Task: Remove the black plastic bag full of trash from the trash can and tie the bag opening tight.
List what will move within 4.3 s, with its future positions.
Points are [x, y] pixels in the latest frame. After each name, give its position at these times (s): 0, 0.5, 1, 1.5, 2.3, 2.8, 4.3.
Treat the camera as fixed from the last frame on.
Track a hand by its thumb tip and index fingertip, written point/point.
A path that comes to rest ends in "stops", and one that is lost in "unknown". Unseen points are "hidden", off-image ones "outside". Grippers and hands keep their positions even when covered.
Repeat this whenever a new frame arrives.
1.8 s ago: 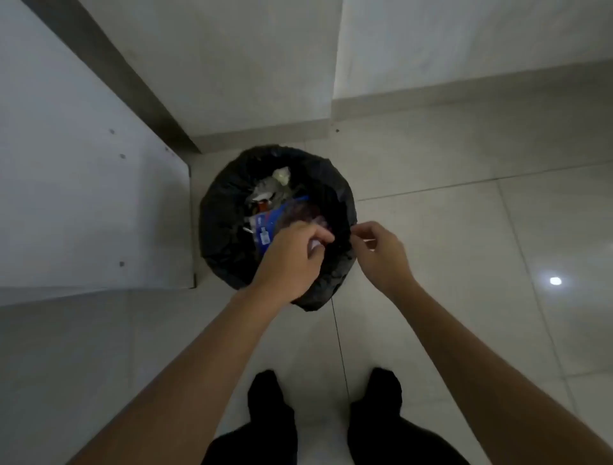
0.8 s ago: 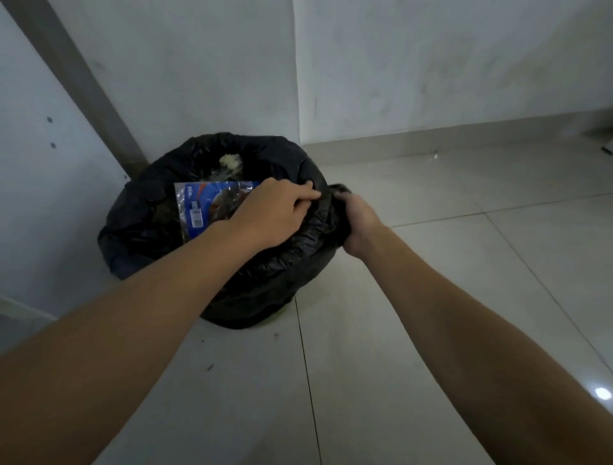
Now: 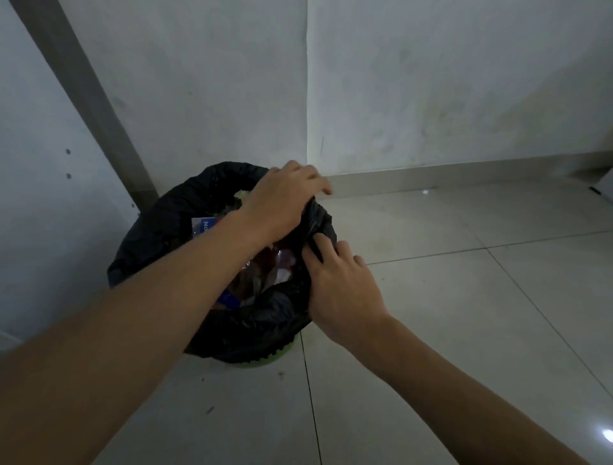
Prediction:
black plastic trash bag: [230, 268] [228, 265] [229, 262] [223, 266] [238, 262] [235, 257] [209, 236]
left hand: [295, 195]/[329, 192] [301, 202]/[297, 199] [273, 206]/[305, 199] [259, 217]/[259, 205] [237, 194]/[249, 184] [180, 166]/[185, 167] [117, 191]/[113, 189]
right hand: [307, 283]/[304, 247] [303, 293]/[305, 239] [305, 293]/[300, 248] [319, 289]/[294, 255] [246, 157]/[240, 157] [205, 161]/[201, 155] [180, 83]/[163, 86]

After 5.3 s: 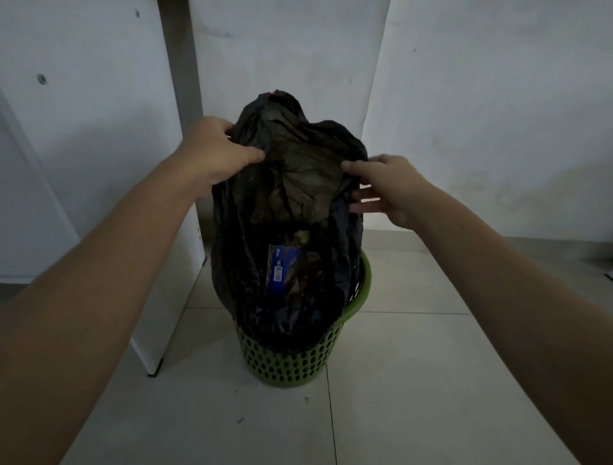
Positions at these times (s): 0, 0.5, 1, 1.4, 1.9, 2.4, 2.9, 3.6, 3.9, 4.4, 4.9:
black plastic trash bag: [289, 230] [284, 255] [299, 222] [300, 225] [297, 219] [292, 208] [297, 209] [299, 214] [298, 215] [298, 221] [300, 222]
left hand: [268, 151]/[256, 137] [295, 128]/[300, 132] [301, 77]/[304, 81] [302, 81]/[300, 75] [280, 75]/[289, 66] [278, 77]/[288, 47] [286, 65]/[311, 49] [282, 72]/[311, 62] [301, 99]/[322, 58] [290, 89]/[319, 78] [290, 90]/[309, 89]
right hand: [342, 170]/[348, 175] [294, 161]/[294, 158] [326, 76]/[334, 77] [307, 101]/[320, 78] [297, 117]/[301, 120] [286, 238]/[301, 230] [309, 44]/[311, 47] [313, 82]/[314, 96] [319, 79]/[313, 74] [305, 109]/[296, 156] [338, 110]/[329, 105]

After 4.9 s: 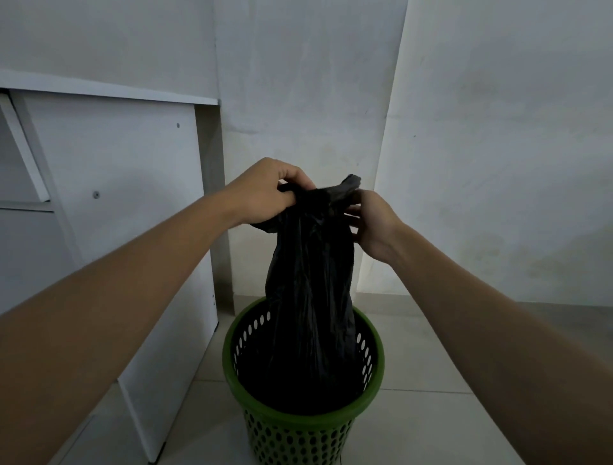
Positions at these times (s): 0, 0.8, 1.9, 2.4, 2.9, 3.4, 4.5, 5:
black plastic trash bag: [308, 312] [323, 306] [308, 307] [314, 320] [304, 329] [294, 350] [307, 363] [309, 362]
left hand: [300, 194]/[316, 196] [337, 183]/[329, 144] [302, 168]/[318, 184] [338, 283]/[335, 235] [315, 237]/[321, 244] [314, 245]/[306, 244] [296, 326]/[303, 324] [302, 314]/[309, 313]
right hand: [344, 205]/[335, 204] [322, 213]/[319, 200] [301, 202]/[314, 178] [298, 203]/[305, 197] [299, 290]/[306, 256] [287, 290]/[279, 301] [305, 279]/[307, 285] [312, 272]/[312, 285]

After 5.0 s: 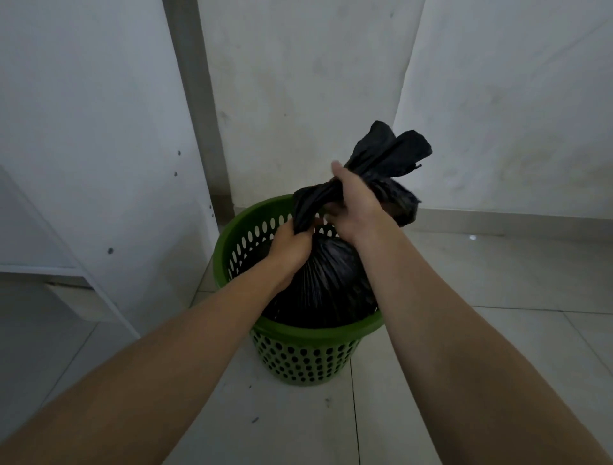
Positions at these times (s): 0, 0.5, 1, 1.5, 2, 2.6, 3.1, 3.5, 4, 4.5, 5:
black plastic trash bag: [321, 273] [315, 292] [317, 300] [310, 293] [313, 282] [319, 277] [321, 284] [322, 283] [323, 277] [311, 285] [323, 282]
left hand: [312, 219]/[321, 218] [300, 220]/[306, 229] [319, 221]/[325, 231] [318, 222]/[330, 243] [326, 289]/[314, 218] [326, 234]/[332, 237] [319, 226]/[319, 250] [313, 226]/[325, 247] [305, 207]/[319, 219] [308, 221]/[318, 221] [337, 257]/[328, 222]
right hand: [326, 165]/[325, 185] [307, 273]/[299, 235] [285, 283]/[291, 241] [302, 260]/[292, 245] [310, 209]/[303, 222] [327, 205]/[343, 206] [333, 216]/[322, 217] [347, 209]/[339, 219] [334, 216]/[341, 212] [338, 291]/[318, 236] [340, 250]/[341, 246]

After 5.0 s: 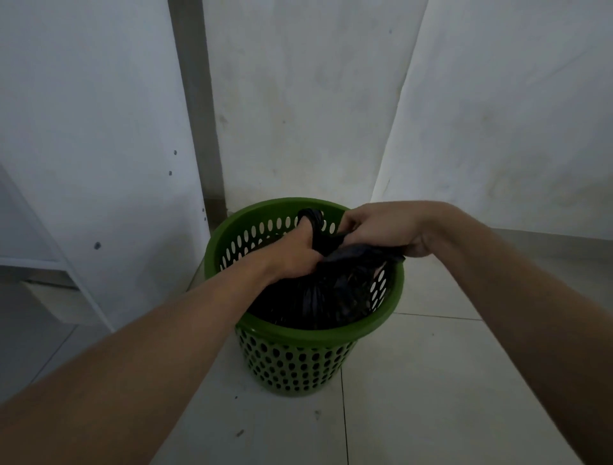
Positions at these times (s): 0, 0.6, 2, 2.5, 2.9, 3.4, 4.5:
black plastic trash bag: [318, 286] [311, 276] [306, 278] [309, 276] [312, 276] [313, 277] [307, 280]
left hand: [333, 261]/[324, 226] [310, 201]/[332, 235] [319, 207]/[323, 226] [322, 238]/[300, 205] [311, 217]/[311, 231] [320, 221]/[323, 228] [319, 215]/[307, 215]
right hand: [337, 252]/[338, 249] [340, 248]/[316, 233] [320, 224]/[319, 231] [325, 221]/[332, 227] [323, 224]/[320, 220] [324, 229]/[325, 219] [334, 224]/[331, 222]

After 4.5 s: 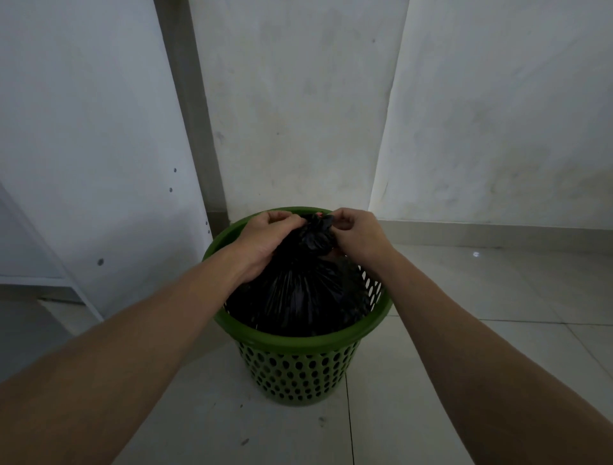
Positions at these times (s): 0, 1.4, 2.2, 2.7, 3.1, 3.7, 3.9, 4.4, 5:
black plastic trash bag: [302, 286] [302, 286] [302, 286] [308, 286] [309, 288] [313, 287] [315, 288] [310, 286] [317, 286]
left hand: [308, 221]/[299, 222] [280, 212]/[277, 207] [287, 220]/[304, 208] [317, 248]/[298, 224] [318, 247]/[305, 222] [319, 250]/[315, 234] [320, 254]/[319, 245] [321, 244]/[292, 219] [318, 240]/[316, 245]
right hand: [325, 230]/[322, 228] [311, 231]/[313, 227] [307, 217]/[314, 223] [316, 206]/[323, 210] [304, 215]/[314, 218] [325, 203]/[336, 204] [332, 203]/[344, 203] [292, 224]/[305, 230] [300, 205]/[307, 216]

